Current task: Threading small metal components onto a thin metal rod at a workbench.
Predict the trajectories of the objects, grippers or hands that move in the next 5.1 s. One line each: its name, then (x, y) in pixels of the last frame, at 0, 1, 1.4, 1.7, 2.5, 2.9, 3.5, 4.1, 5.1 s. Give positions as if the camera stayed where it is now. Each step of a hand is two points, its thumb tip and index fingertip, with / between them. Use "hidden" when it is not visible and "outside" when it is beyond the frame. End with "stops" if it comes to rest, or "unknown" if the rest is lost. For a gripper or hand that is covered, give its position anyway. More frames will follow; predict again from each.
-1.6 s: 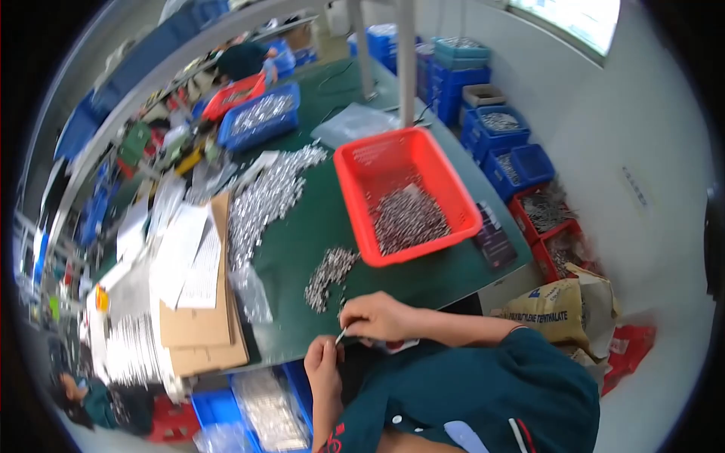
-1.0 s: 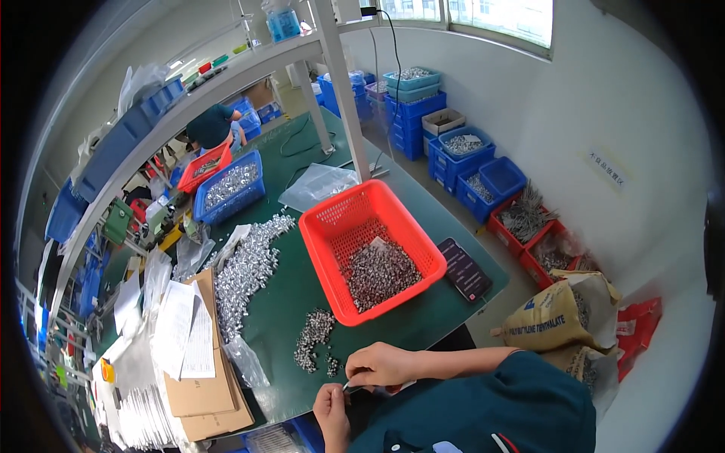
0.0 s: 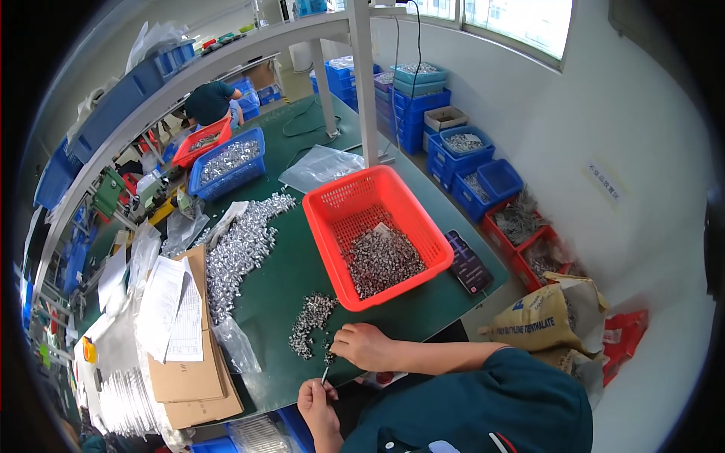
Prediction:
thin metal rod: (324, 375) (340, 370) (346, 376) (351, 378) (333, 374) (342, 374) (348, 354) (342, 284) (325, 378)
small metal component: hidden (343, 360) (347, 372) (357, 370) hidden hidden hidden hidden hidden
small metal component: hidden hidden hidden hidden (336, 346) (345, 366) hidden hidden hidden
left hand: (315, 382)/(323, 385) (329, 379)/(336, 381) (336, 382)/(341, 386) (338, 383)/(346, 387) (322, 382)/(331, 384) (332, 381)/(341, 384) (335, 362)/(343, 368) (327, 292)/(331, 304) (320, 390)/(327, 393)
right hand: (345, 355)/(342, 352) (348, 360)/(344, 357) (353, 367)/(348, 364) (362, 376)/(353, 369) (343, 343)/(338, 340) (348, 365)/(343, 363) (356, 358)/(346, 345) (385, 252)/(380, 243) (344, 349)/(338, 343)

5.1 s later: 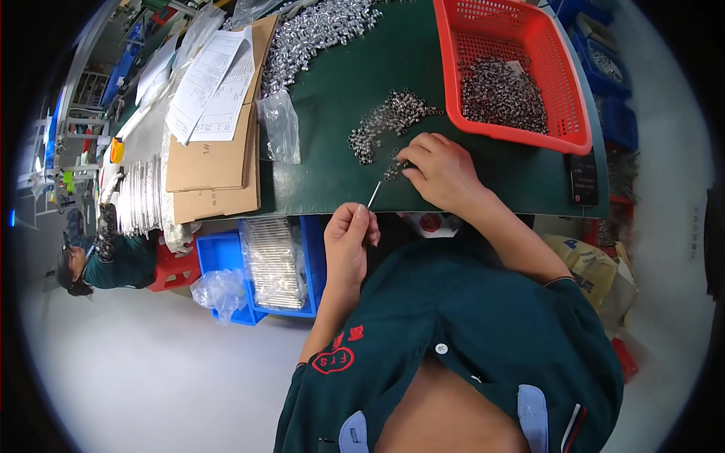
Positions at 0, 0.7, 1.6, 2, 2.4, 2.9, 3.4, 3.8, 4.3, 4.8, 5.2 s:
thin metal rod: (374, 195) (379, 195) (403, 204) (408, 216) (413, 215) (405, 208) (397, 202) (401, 209) (406, 209) (409, 210) (394, 201)
small metal component: hidden (415, 171) (412, 193) (417, 208) hidden hidden hidden hidden hidden hidden hidden
small metal component: hidden hidden hidden hidden hidden (398, 167) (410, 187) (409, 201) (414, 201) hidden hidden
left hand: (361, 207)/(368, 214) (367, 206)/(372, 214) (387, 213)/(390, 220) (392, 221)/(389, 226) (396, 222)/(399, 228) unknown
right hand: (412, 170)/(408, 159) (424, 175)/(422, 164) (417, 197)/(416, 188) (426, 210)/(423, 202) (419, 224)/(412, 207) (409, 168)/(405, 160) (417, 189)/(413, 180) (414, 204)/(410, 196) (418, 205)/(420, 196) (417, 221)/(408, 205) (432, 173)/(428, 161)

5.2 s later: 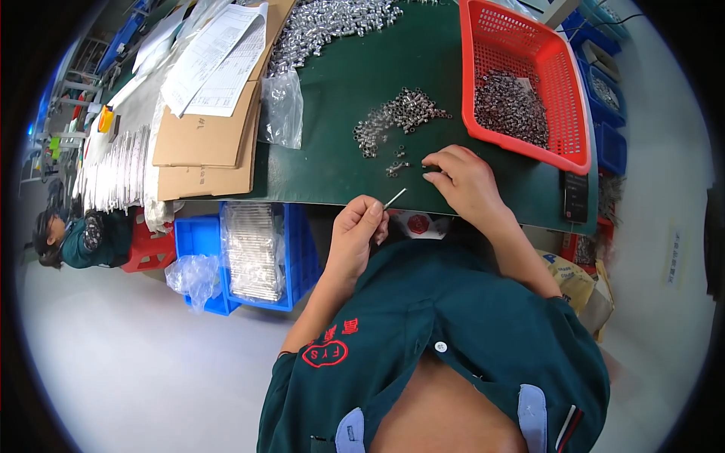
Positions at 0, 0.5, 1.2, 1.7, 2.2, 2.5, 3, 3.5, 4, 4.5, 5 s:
thin metal rod: (394, 198) (402, 201) (403, 215) (393, 203) (389, 203) (395, 200) (400, 211) (399, 212) (398, 204) (398, 207) (387, 195)
small metal component: (425, 166) (416, 191) (413, 210) hidden hidden hidden hidden hidden hidden hidden hidden
small metal component: hidden hidden hidden hidden (413, 165) (412, 185) (412, 205) (408, 207) (409, 197) (411, 199) hidden
left hand: (377, 203)/(380, 214) (382, 205)/(386, 216) (390, 215)/(391, 227) (376, 208)/(377, 220) (373, 207)/(375, 219) (378, 204)/(380, 216) (385, 211)/(386, 222) (384, 211)/(385, 225) (381, 210)/(381, 219) (380, 206)/(382, 220) (372, 200)/(375, 215)
right hand: (434, 174)/(432, 162) (423, 195)/(421, 188) (422, 214)/(420, 206) (424, 171)/(420, 158) (422, 169)/(421, 163) (420, 190)/(416, 181) (421, 208)/(418, 199) (418, 212)/(416, 205) (413, 205)/(411, 193) (417, 202)/(413, 194) (423, 183)/(418, 171)

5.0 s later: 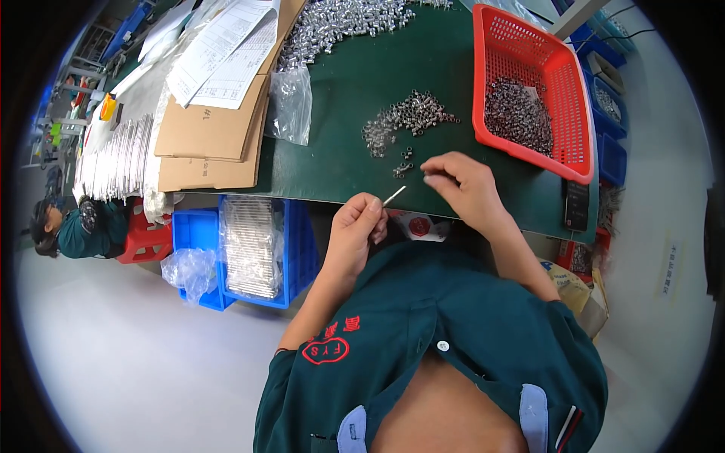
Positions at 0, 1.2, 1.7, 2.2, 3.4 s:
thin metal rod: (393, 196) (391, 197) (405, 193) (412, 195) (405, 203)
small metal component: hidden (428, 167) (428, 179) (426, 186) (416, 198)
left hand: (378, 201)/(380, 215) (374, 201)/(378, 215) (386, 197)/(389, 210) (395, 199)/(396, 211) (389, 200)/(388, 216)
right hand: (429, 186)/(425, 174) (435, 171)/(435, 165) (433, 181)/(431, 174) (432, 191)/(428, 182) (428, 197)/(424, 190)

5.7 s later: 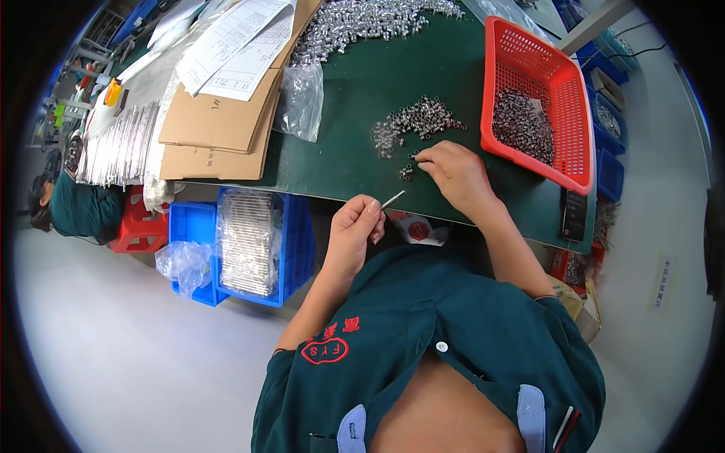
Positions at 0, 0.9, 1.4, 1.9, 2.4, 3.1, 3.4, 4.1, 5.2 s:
thin metal rod: hidden (407, 203) (405, 211) (390, 202) (393, 202) (398, 195) (404, 200) (408, 208) (402, 109)
small metal component: (416, 159) (419, 197) (414, 206) hidden hidden hidden hidden hidden hidden
small metal component: hidden hidden hidden hidden hidden (434, 170) (429, 186) (418, 204) hidden
right hand: (426, 165)/(425, 159) (426, 198)/(424, 192) (424, 210)/(419, 199) (419, 176)/(415, 167) (432, 181)/(431, 176) (441, 176)/(440, 170) (433, 190)/(432, 181) (425, 210)/(428, 198) (497, 181)/(503, 172)

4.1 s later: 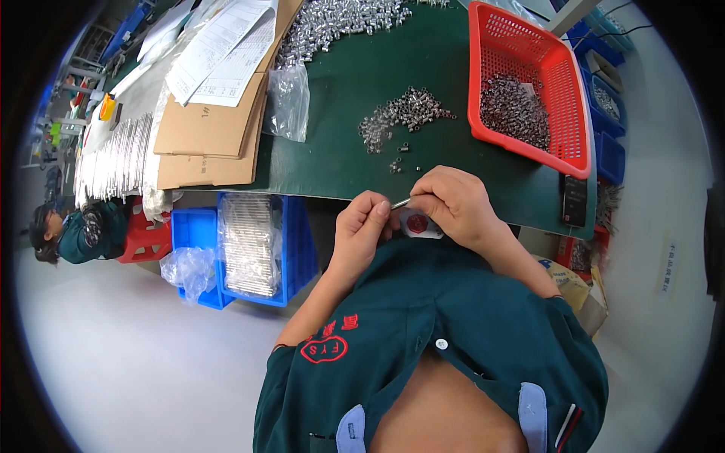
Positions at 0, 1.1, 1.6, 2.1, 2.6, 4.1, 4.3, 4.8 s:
thin metal rod: (400, 204) (385, 104) (357, 179) (369, 186) (394, 201) (403, 214) (408, 220) (373, 209)
small metal component: hidden hidden hidden (401, 174) (407, 195) hidden hidden hidden
left hand: (386, 202)/(390, 214) (362, 116)/(370, 133) (339, 188)/(347, 200) (353, 195)/(359, 205) (377, 203)/(379, 215) (385, 216)/(387, 227) (390, 220)/(391, 230) (356, 211)/(362, 223)
right hand: (416, 204)/(418, 193) (487, 172)/(492, 162) (410, 180)/(408, 170) (412, 180)/(410, 172) (411, 200)/(411, 189) (423, 214)/(422, 204) (428, 219)/(427, 211) (418, 183)/(413, 170)

